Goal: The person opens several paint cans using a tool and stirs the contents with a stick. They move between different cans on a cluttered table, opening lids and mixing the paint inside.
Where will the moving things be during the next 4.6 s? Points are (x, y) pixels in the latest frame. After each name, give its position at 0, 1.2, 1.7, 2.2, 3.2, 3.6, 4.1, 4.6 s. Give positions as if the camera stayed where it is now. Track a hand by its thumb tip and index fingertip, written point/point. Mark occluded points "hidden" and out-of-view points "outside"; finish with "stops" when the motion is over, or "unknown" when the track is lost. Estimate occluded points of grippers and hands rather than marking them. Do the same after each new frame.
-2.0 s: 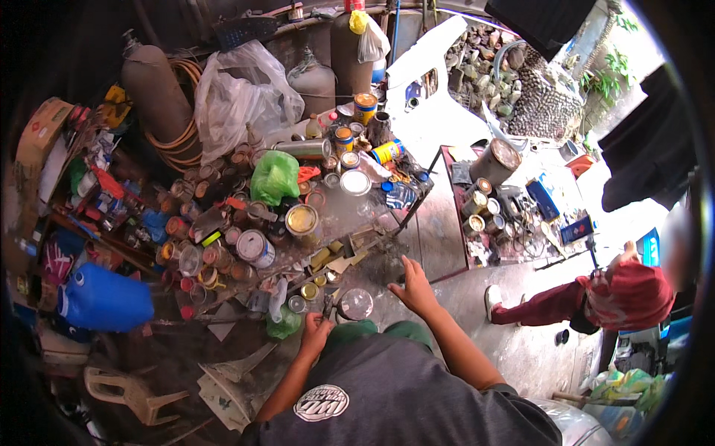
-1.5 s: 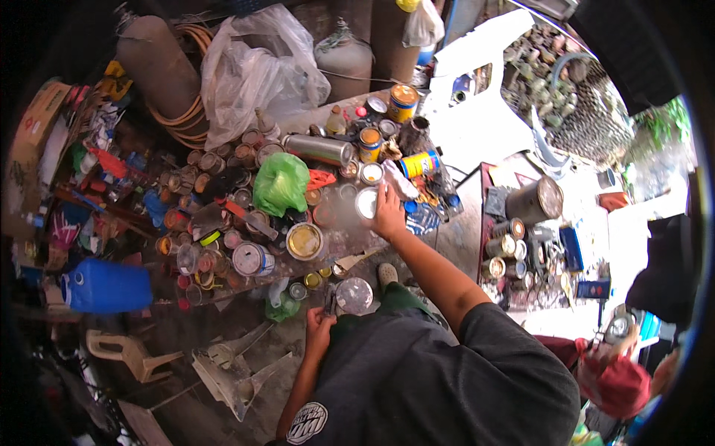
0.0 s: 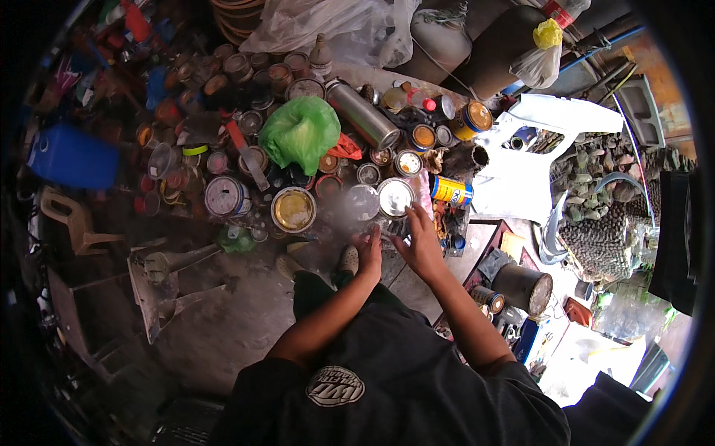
round metal cup lid: (361, 202) (429, 214) (402, 206) (397, 203) stops
green plastic bag: (236, 239) (236, 239) (236, 239) (236, 239) (252, 240) (252, 238) (240, 247) (237, 248)
left hand: (374, 226)/(365, 229) (325, 279)/(321, 275) (283, 324)/(285, 328) (248, 330)/(258, 330) (242, 246)/(235, 237) (237, 238)/(238, 237) (258, 240)/(257, 233) (250, 244)/(243, 238)
right hand: (396, 239)/(408, 207) (443, 198)/(422, 199) (424, 203)/(425, 197) (360, 273)/(369, 259) (295, 327)/(301, 318) (286, 319)/(289, 310) (249, 240)/(250, 239) (234, 230)/(230, 223)

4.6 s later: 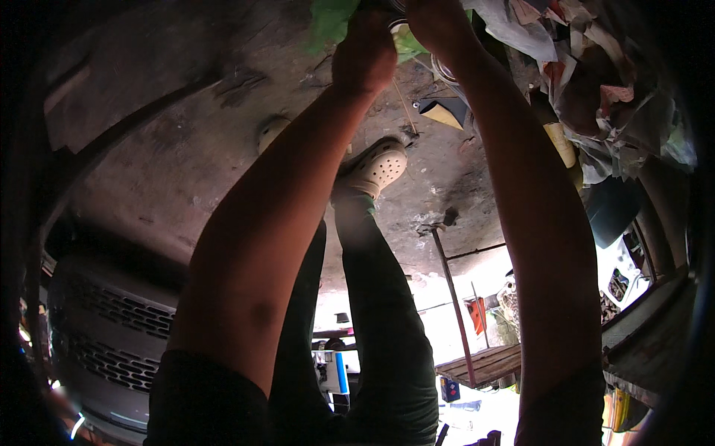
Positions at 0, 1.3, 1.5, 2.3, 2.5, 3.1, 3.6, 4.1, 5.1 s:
small yellow and blue paint can: hidden (318, 103) (313, 107) outside outside hidden hidden outside (491, 426)
large yellow and blue paint can: hidden hidden hidden (494, 214) (486, 336) (508, 390) (494, 403) (432, 426) (476, 394)
green plastic bag: (341, 22) (354, 49) (355, 44) (377, 28) stops
left hand: (386, 42)/(381, 13) (313, 139)/(277, 80) (316, 143)/(265, 82) (234, 283)/(46, 256) (271, 414)/outside unknown
right hand: outside (384, 23)/outside (395, 33)/outside (456, 265)/(590, 214) (458, 356)/(549, 327) (481, 402)/(535, 383) (465, 417)/(512, 393) (420, 433)/(443, 422) (466, 396)/(485, 393)

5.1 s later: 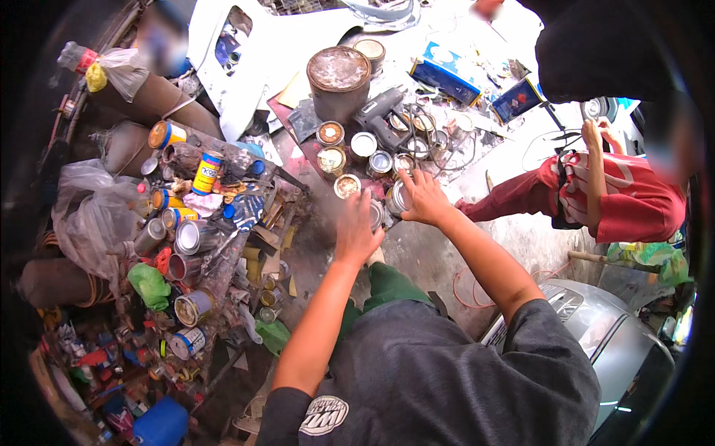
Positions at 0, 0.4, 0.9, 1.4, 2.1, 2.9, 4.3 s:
small yellow and blue paint can: (372, 214) (379, 192) stops
green plastic bag: (271, 334) (271, 334) (271, 334) (271, 334) (302, 338) (276, 337) (276, 337)
small dark red container: hidden hidden hidden hidden hidden (275, 366) (207, 376)
left hand: (377, 228)/(366, 191) (386, 208)/(375, 169) (361, 315)/(332, 299) (370, 359)/(363, 360) (354, 362)/(348, 365) (340, 365)/(333, 370) (221, 378)/(192, 381)
right hand: (405, 216)/(403, 168) (402, 219)/(405, 166) (394, 229)/(403, 186) (332, 337)/(319, 324) (289, 334)/(284, 330) (278, 367)/(265, 358) (207, 378)/(202, 366)

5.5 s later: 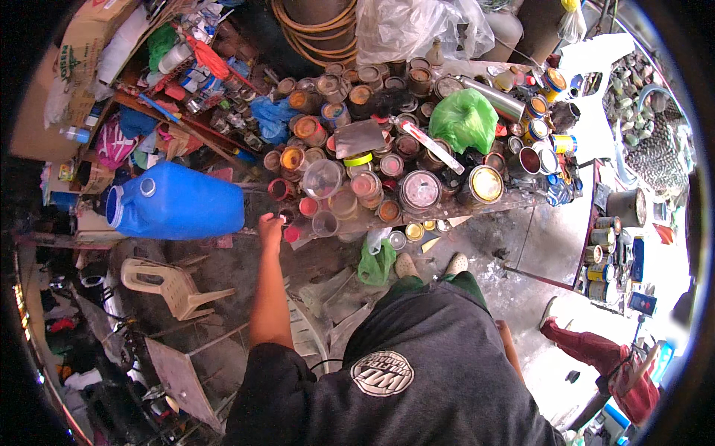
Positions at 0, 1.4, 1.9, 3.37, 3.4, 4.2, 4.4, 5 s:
small yellow and blue paint can: (600, 272) (600, 272) (600, 272) (600, 272) (600, 272) (600, 272) (599, 271) (590, 289)
metal scraper with orange handle: (432, 147) (432, 147) hidden (411, 139) (423, 136) hidden hidden hidden
left hand: (283, 217)/(272, 213) (354, 273)/(353, 276) (477, 303)/(456, 309) (435, 170)/(434, 174) (439, 169)/(440, 175) (597, 278)/(610, 267) (593, 275)/(604, 269) (583, 292)/(595, 284)
right hand: (490, 326)/(494, 320) (524, 315)/(521, 313) (528, 331)/(526, 328) (558, 242)/(556, 228) (558, 241)/(557, 225) (582, 316)/(580, 316) (584, 315)/(581, 316) (584, 301)/(579, 301)

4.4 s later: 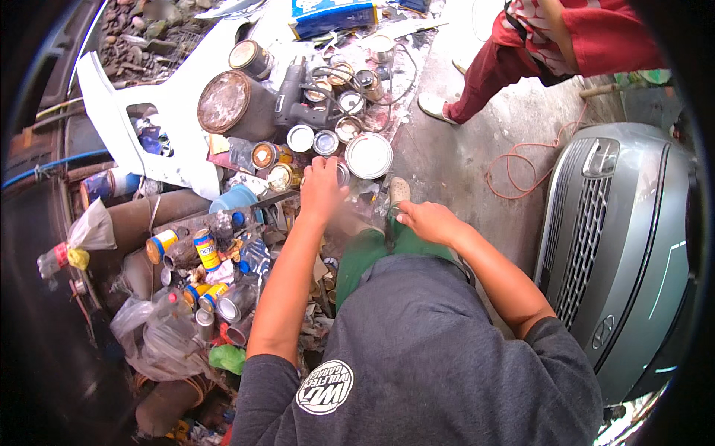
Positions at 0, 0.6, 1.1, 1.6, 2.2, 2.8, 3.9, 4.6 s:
small yellow and blue paint can: (336, 175) (362, 202) stops
left hand: (344, 190)/(334, 160) (365, 223)/(355, 193) (363, 222)/(355, 193) (362, 223)/(355, 193) (365, 222)/(355, 191) (365, 220)/(346, 192) (366, 224)/(356, 197) (366, 223)/(357, 198)
right hand: (403, 221)/(406, 213) (380, 219)/(383, 215) (374, 219)/(374, 215) (370, 222)/(374, 221) (376, 224)/(381, 219) (391, 206)/(394, 208) (377, 212)/(378, 209) (376, 218)/(380, 212)

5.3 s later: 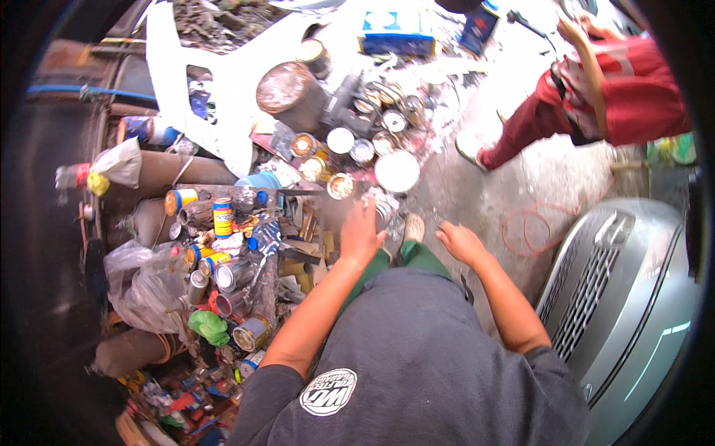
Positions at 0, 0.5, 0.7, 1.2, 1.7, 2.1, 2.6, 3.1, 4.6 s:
small yellow and blue paint can: (378, 211) (303, 210) (243, 168) (260, 125) (263, 125) (256, 127) stops
left hand: (383, 234)/(373, 199) (303, 223)/(276, 193) (250, 177)/(227, 157) (264, 132)/(252, 109) (269, 138)/(251, 111) (279, 146)/(245, 123) (409, 191)/(397, 151) (409, 191)/(399, 150) (411, 196)/(405, 153)
right hand: (439, 235)/(446, 233) (484, 267)/(488, 271) (475, 270)/(479, 278) (448, 292)/(448, 301) (446, 284)/(451, 292) (438, 224)/(444, 226) (419, 184)/(420, 188) (420, 185)/(418, 188) (418, 193)/(422, 191)

